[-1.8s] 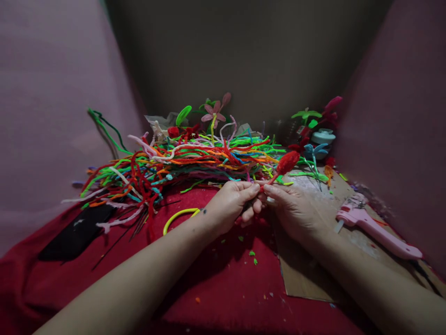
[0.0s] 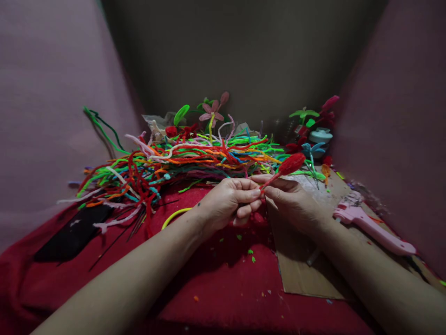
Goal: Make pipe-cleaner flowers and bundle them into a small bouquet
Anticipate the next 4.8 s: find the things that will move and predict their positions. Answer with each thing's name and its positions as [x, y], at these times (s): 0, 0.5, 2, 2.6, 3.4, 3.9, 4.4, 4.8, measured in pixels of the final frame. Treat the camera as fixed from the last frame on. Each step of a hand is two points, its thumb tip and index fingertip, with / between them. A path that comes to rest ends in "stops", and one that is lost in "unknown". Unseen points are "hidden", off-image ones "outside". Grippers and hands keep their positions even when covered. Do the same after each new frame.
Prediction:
red pipe-cleaner flower bud with stem: [289, 166] [293, 165] [286, 166] [286, 163] [281, 157] [284, 157] [276, 160] [282, 165]
left hand: [264, 195]/[259, 201] [264, 192]/[268, 196] [259, 193]/[264, 191] [261, 188]/[258, 199] [262, 186]/[262, 194] [261, 177]/[259, 192] [257, 195]/[256, 191] [255, 191]/[258, 193]
right hand: [264, 190]/[254, 178] [268, 190]/[259, 179] [263, 188]/[258, 189] [263, 190]/[258, 193] [266, 187]/[256, 186] [267, 185]/[260, 183] [264, 186]/[258, 194] [262, 188]/[257, 194]

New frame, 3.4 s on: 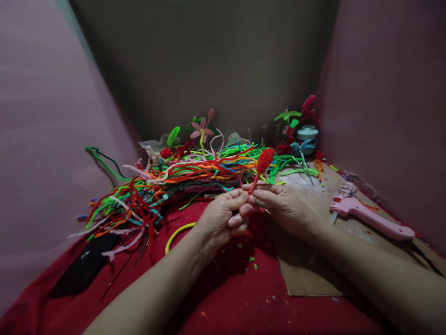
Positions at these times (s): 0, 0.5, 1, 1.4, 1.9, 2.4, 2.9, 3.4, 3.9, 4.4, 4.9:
left hand: [251, 193]/[252, 201] [248, 185]/[250, 200] [250, 202]/[248, 199] [247, 199]/[250, 200] [248, 197]/[249, 197] [253, 201]/[248, 202] [253, 200]/[253, 201] [252, 200]/[248, 192] [248, 197]/[249, 198] [253, 197]/[250, 199] [254, 198]/[249, 197]
right hand: [254, 194]/[245, 195] [255, 192]/[249, 191] [252, 193]/[249, 201] [252, 195]/[248, 201] [253, 195]/[246, 205] [252, 198]/[242, 196] [253, 195]/[246, 194] [251, 194]/[248, 199] [252, 194]/[245, 198] [253, 195]/[242, 189] [254, 194]/[252, 191]

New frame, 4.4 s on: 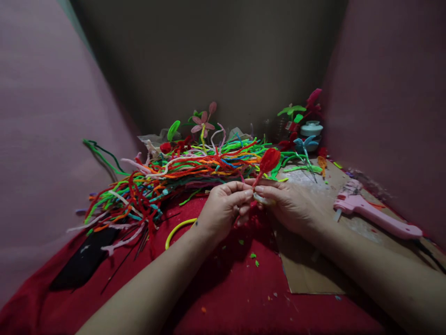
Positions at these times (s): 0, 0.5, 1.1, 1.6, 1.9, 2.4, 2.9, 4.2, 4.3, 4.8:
left hand: [256, 193]/[252, 196] [257, 194]/[251, 193] [252, 198]/[253, 197] [249, 192]/[250, 196] [255, 192]/[250, 197] [256, 197]/[257, 195] [252, 195]/[253, 200] [256, 197]/[256, 203] [256, 197]/[256, 203] [255, 189]/[260, 203]
right hand: [256, 191]/[245, 185] [256, 190]/[254, 187] [256, 189]/[250, 188] [257, 187]/[249, 191] [257, 190]/[249, 188] [255, 190]/[246, 184] [255, 187]/[247, 189] [258, 198]/[255, 194] [258, 197]/[254, 193] [256, 196]/[258, 199]

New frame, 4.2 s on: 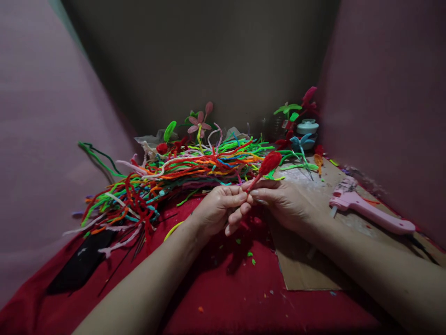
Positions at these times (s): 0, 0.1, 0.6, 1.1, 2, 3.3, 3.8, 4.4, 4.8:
left hand: [252, 196]/[252, 202] [252, 196]/[252, 202] [251, 188]/[256, 202] [256, 195]/[249, 193] [247, 191]/[247, 195] [250, 193]/[247, 192] [244, 193]/[248, 194] [251, 191]/[248, 198] [252, 195]/[249, 202]
right hand: [254, 197]/[251, 193] [254, 196]/[250, 192] [252, 195]/[254, 198] [253, 193]/[252, 191] [252, 190]/[244, 188] [253, 189]/[251, 185] [252, 189]/[248, 189] [252, 192]/[243, 187] [252, 194]/[245, 187]

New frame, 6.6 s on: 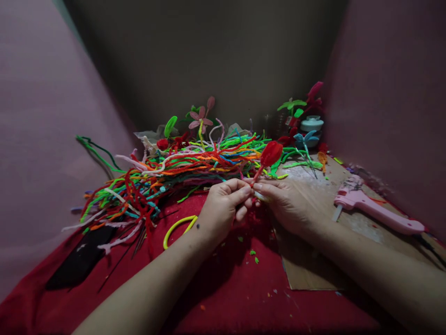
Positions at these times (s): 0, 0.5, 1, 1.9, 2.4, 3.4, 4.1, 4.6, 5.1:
red pipe-cleaner flower bud with stem: [270, 156] [268, 158] [275, 162] [270, 161] [273, 159] [268, 158] [275, 163] [276, 171] [266, 159]
left hand: [254, 187]/[250, 197] [254, 188]/[252, 200] [247, 194]/[252, 192] [255, 189]/[249, 197] [256, 190]/[253, 201] [249, 192]/[247, 203] [248, 194]/[249, 195] [245, 197]/[250, 194] [248, 190]/[244, 197]
right hand: [255, 188]/[248, 190] [254, 186]/[251, 196] [253, 186]/[248, 190] [254, 189]/[245, 190] [255, 189]/[249, 188] [250, 190]/[241, 183] [252, 191]/[248, 188] [249, 189]/[245, 190] [249, 192]/[240, 185]

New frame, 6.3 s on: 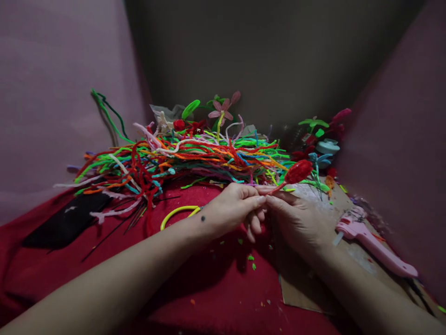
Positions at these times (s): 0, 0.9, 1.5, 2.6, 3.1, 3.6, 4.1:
red pipe-cleaner flower bud with stem: [296, 173] [294, 173] [299, 172] [288, 169] [293, 168] [297, 175] [298, 175]
left hand: [266, 202]/[266, 216] [265, 202]/[262, 212] [269, 203]/[270, 213] [266, 196]/[265, 202] [269, 199]/[269, 209] [261, 202]/[269, 197] [263, 198]/[269, 204]

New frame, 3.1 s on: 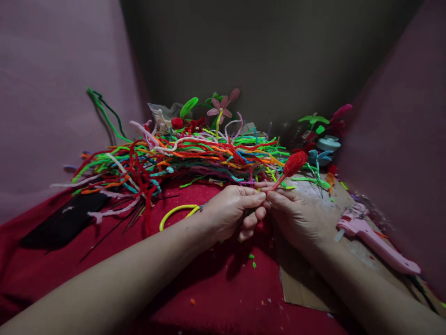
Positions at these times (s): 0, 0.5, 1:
red pipe-cleaner flower bud with stem: [293, 165] [297, 171] [298, 172]
left hand: [269, 197]/[269, 206] [260, 199]/[269, 194] [262, 196]/[268, 201]

